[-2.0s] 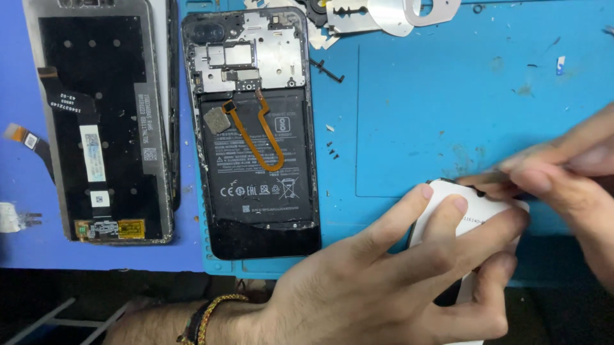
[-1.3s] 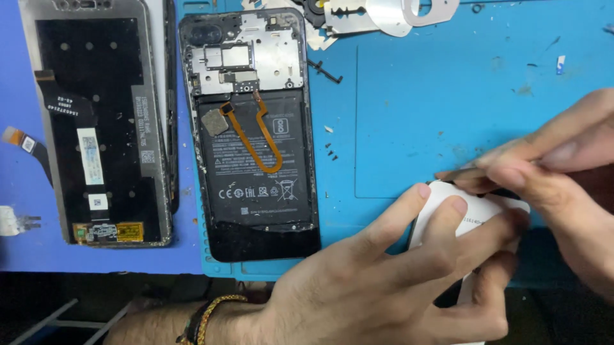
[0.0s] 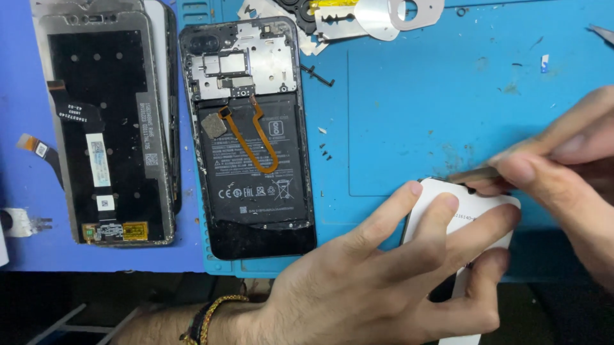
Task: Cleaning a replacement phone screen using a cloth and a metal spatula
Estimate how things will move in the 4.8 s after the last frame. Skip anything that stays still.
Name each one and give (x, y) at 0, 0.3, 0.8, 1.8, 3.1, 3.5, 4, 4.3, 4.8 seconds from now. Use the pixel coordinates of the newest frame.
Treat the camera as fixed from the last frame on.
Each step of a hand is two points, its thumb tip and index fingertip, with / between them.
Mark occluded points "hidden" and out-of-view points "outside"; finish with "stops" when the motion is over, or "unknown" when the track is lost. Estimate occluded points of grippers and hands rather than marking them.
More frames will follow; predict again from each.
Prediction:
white-backed replacement phone screen: (453, 268) (452, 269) (452, 266) (450, 265) (460, 279) (455, 277) (455, 277) (453, 275) (453, 286)
metal spatula: (526, 163) (525, 166) (535, 162) (528, 165) (555, 171) (540, 168) (540, 163) (539, 161) (609, 137)
left hand: (468, 258)/(486, 260) (473, 258)/(487, 260) (477, 257)/(487, 258) (487, 261)/(487, 259) (487, 271)/(499, 274) (486, 272)/(493, 272) (483, 272)/(493, 274) (481, 269)/(492, 271) (492, 288)/(506, 273)
right hand: (499, 149)/(506, 166) (501, 158)/(488, 174) (502, 167)/(471, 178) (506, 161)/(500, 169) (503, 165)/(488, 185) (496, 167)/(475, 178) (490, 165)/(458, 181) (502, 167)/(471, 182) (558, 102)/(556, 117)

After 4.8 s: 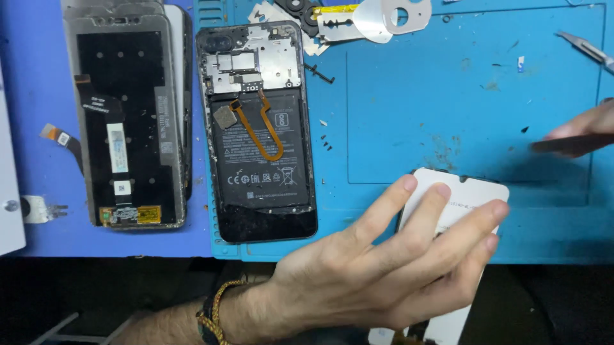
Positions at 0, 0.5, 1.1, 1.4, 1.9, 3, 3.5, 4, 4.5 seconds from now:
white-backed replacement phone screen: (441, 259) (449, 267) (449, 279) (474, 260) (469, 256) (453, 282) (470, 271) (504, 265) (491, 253)
metal spatula: (590, 141) (490, 156) (489, 159) (477, 178) (485, 172) (572, 145) (589, 178) outside hidden
left hand: (477, 260)/(487, 242) (461, 289)/(511, 260) (461, 291)/(512, 276) unknown
right hand: (542, 109)/(541, 123) (445, 184)/(454, 188) (463, 189)/(464, 187) (466, 200)/(471, 210) (469, 190)/(470, 191) (564, 147)/(553, 142) (510, 205)/(511, 196) (581, 260)/(582, 226) (591, 242)/(566, 226)

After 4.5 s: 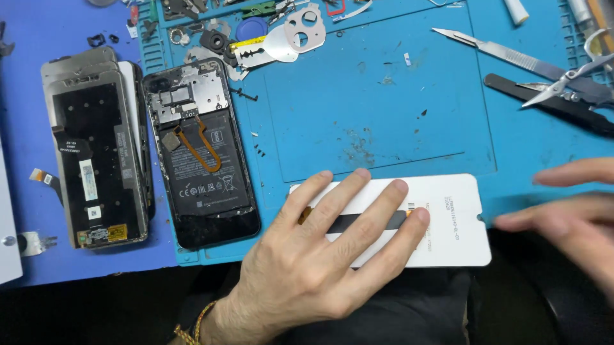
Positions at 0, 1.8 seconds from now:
white-backed replacement phone screen: (391, 221) outside
left hand: (404, 236)/(419, 218) outside
right hand: (540, 209)/(520, 199) (493, 125)/(436, 86)

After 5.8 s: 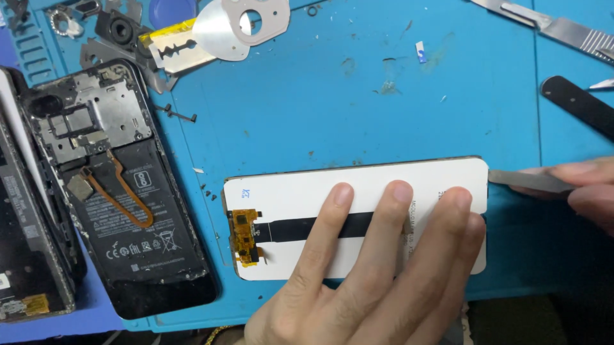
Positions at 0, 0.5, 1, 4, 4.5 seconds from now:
white-backed replacement phone screen: (357, 218) (356, 215) (362, 228) (376, 237) (369, 233)
metal spatula: hidden hidden outside (534, 205) (590, 136)
left hand: (480, 253)/(482, 223) (482, 247)/(479, 225) (485, 279)/(488, 232) (506, 280)/(508, 244) (492, 274)/(497, 241)

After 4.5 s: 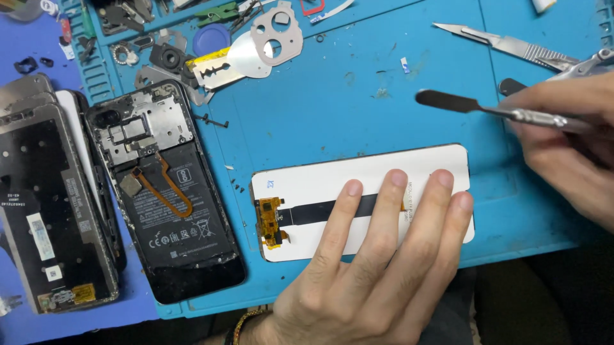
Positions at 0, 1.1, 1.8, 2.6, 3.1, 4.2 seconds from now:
metal spatula: (542, 119) (482, 114) (494, 171) (511, 124) (484, 169) (473, 151)
left hand: (465, 224)/(465, 196) (452, 240)/(461, 195) (452, 250)/(461, 198) (438, 245)/(454, 191) (441, 245)/(453, 196) (440, 255)/(453, 195)
right hand: (516, 123)/(497, 116) (479, 141)/(480, 142) (509, 158)/(458, 128) (523, 127)/(486, 102) (506, 141)/(451, 136) (464, 144)/(440, 117)

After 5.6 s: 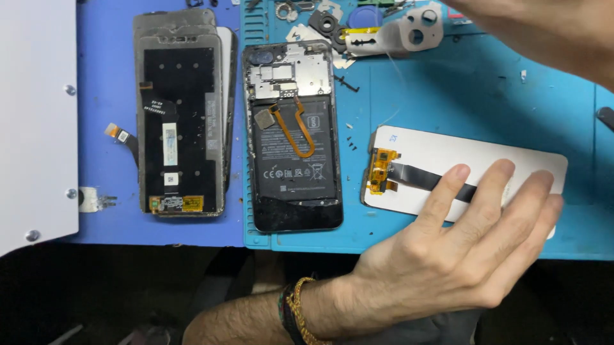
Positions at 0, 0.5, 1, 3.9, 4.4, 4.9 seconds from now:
white-backed replacement phone screen: (464, 182) (456, 220) (456, 220) (456, 220) (452, 225) (462, 229)
metal spatula: hidden hidden (498, 153) (507, 137) stops
left hand: (535, 231)/(547, 199) (337, 132)/(347, 153) (372, 125)/(371, 134) (359, 124)/(353, 154) (360, 146)/(364, 161) (360, 141)/(363, 158)

